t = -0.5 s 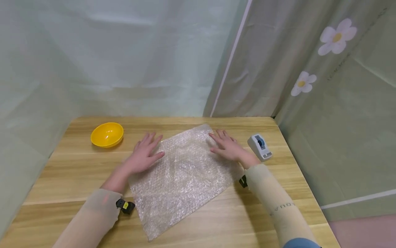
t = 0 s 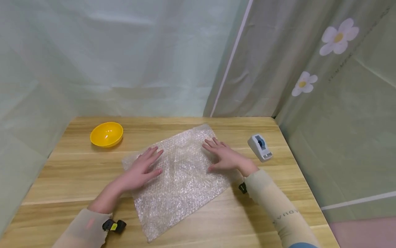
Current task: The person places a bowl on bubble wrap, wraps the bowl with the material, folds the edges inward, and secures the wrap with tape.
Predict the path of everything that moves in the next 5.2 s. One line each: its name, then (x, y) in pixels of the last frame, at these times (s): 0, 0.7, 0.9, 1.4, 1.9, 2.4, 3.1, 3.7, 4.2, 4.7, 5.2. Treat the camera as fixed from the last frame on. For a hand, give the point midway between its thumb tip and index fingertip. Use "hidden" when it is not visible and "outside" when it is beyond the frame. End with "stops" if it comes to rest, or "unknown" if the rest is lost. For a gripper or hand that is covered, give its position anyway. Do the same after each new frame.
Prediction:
left hand: (155, 160) (158, 172) (159, 171) (160, 171) (162, 173) (162, 174) (159, 172) (158, 172) (156, 171) (142, 158) (78, 138)

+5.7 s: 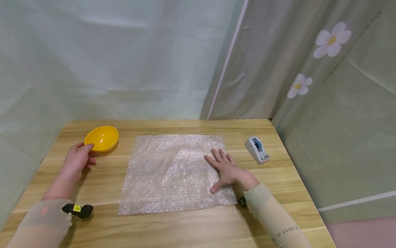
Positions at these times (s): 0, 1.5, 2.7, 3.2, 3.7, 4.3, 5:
yellow bowl: (101, 138) (99, 143) (117, 143) (147, 148) (173, 158) (182, 160) (183, 160)
left hand: (79, 144) (84, 150) (101, 150) (129, 152) (156, 158) (165, 161) (164, 160)

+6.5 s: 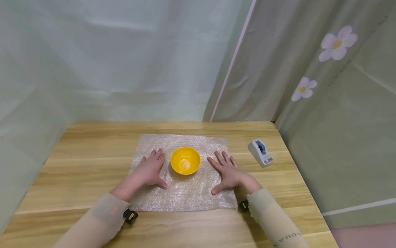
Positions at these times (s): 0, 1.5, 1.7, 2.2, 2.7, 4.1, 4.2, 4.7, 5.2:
right hand: (203, 175) (225, 193) (226, 195) (223, 198) (220, 193) (189, 156) (189, 155) stops

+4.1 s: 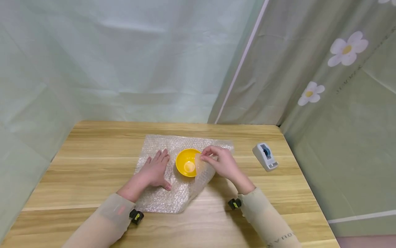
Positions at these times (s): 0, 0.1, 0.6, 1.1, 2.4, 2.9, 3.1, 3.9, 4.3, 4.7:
right hand: (194, 158) (194, 158) (193, 157) (191, 156) (187, 160) (188, 161) (187, 161) (186, 166) (185, 169) (185, 169)

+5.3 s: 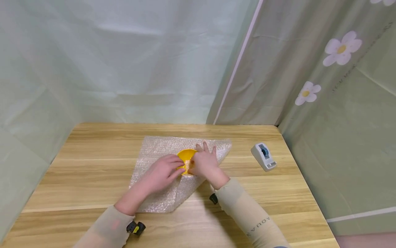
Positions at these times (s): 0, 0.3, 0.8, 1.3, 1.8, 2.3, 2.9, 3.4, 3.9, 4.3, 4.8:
left hand: (177, 168) (186, 175) (189, 175) (190, 176) (194, 175) (195, 175) (194, 175) (191, 177) stops
right hand: (183, 169) (182, 167) (183, 167) (183, 167) (184, 167) (183, 165) (183, 163) (202, 141) (223, 138) (221, 142) (222, 142)

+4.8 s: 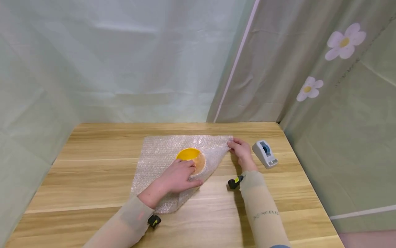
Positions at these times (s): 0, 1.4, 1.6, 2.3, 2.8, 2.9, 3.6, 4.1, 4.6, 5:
right hand: (223, 141) (225, 138) (226, 138) (223, 139) (222, 136) (220, 136) (197, 149) (193, 150) (193, 153) (192, 155)

